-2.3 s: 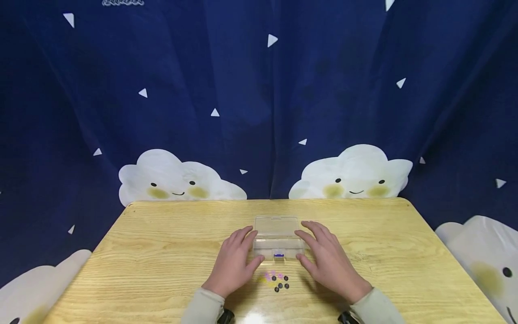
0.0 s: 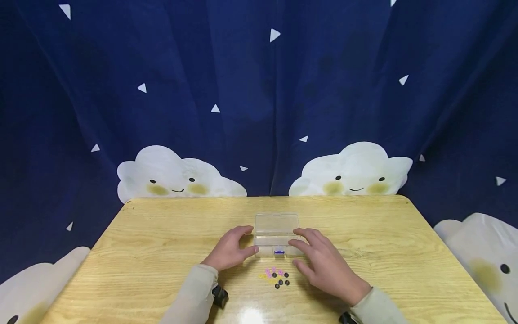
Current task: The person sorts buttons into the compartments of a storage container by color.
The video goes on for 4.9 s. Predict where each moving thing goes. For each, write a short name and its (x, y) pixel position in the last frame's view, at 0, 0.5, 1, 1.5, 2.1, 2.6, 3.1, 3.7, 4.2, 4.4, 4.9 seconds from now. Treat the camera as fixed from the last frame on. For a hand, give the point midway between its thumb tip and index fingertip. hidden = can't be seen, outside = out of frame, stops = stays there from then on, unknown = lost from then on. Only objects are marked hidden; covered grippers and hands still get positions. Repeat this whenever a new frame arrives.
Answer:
right hand: (293, 250) (291, 252) (283, 246) (277, 243) (280, 242) (282, 243) (285, 243) (291, 247) (294, 250) (293, 253) (290, 261)

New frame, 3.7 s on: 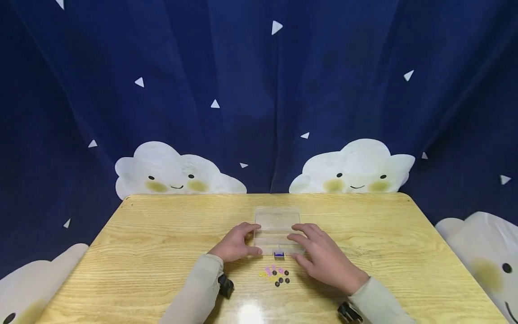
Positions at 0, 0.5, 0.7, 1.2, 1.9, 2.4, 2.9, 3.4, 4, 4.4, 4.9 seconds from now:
right hand: (291, 245) (295, 249) (294, 252) (291, 259) (290, 272) (285, 278) (281, 280) (282, 281) (283, 282) stops

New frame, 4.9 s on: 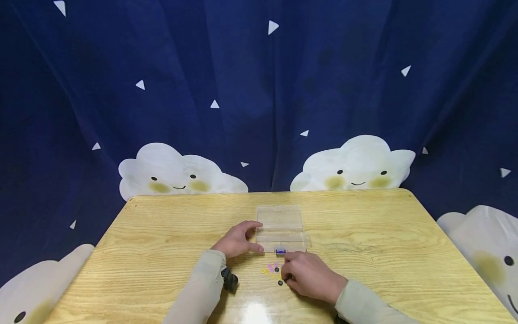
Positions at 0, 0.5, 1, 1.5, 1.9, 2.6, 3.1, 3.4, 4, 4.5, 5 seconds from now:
black button: hidden hidden (285, 280) hidden hidden (286, 266) (288, 255) (292, 249) (295, 229) (292, 224) (285, 227)
right hand: (287, 281) (288, 280) (291, 280) (288, 281) (286, 269) (289, 265) (290, 255) (294, 250) (297, 230) (295, 224) (287, 226)

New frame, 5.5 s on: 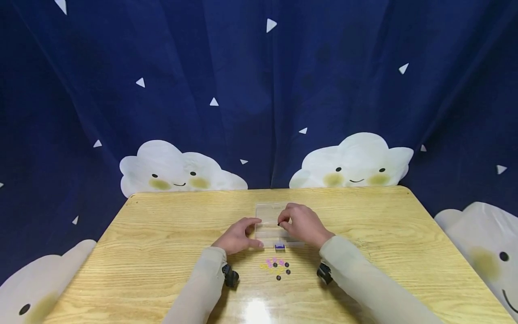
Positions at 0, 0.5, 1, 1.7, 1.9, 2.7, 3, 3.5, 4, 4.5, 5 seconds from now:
black button: (279, 224) (280, 225) (282, 228) (290, 234) (290, 235) (290, 240) stops
right hand: (281, 224) (282, 224) (286, 227) (294, 233) (294, 234) (288, 236) (287, 243) (287, 256) (285, 260) stops

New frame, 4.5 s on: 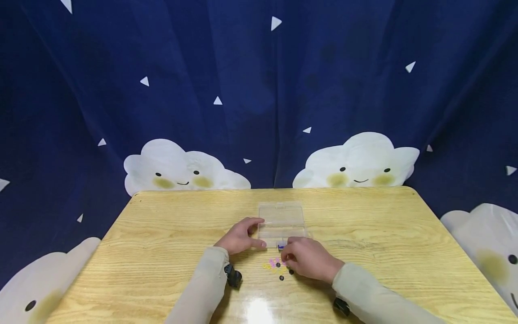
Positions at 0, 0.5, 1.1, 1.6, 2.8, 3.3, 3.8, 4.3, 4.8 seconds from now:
pink button: (284, 262) (283, 262) (283, 262) (284, 262) (291, 232) (293, 228) (290, 225) stops
right hand: (286, 262) (285, 261) (287, 261) (288, 263) (294, 233) (295, 229) (293, 226) (289, 228) (288, 226)

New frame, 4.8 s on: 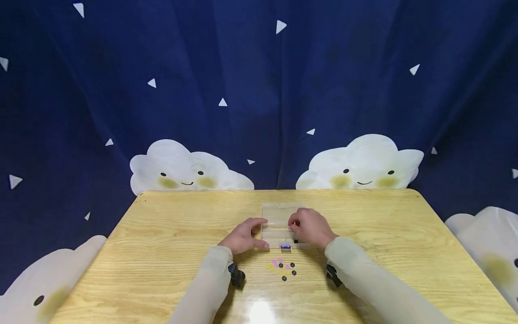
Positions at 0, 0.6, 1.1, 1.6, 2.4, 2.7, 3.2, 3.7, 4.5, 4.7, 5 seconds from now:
right hand: (291, 227) (290, 228) (284, 226) (282, 226) (283, 226) (284, 225) (284, 218) (285, 232) (277, 260) (276, 263) (273, 263)

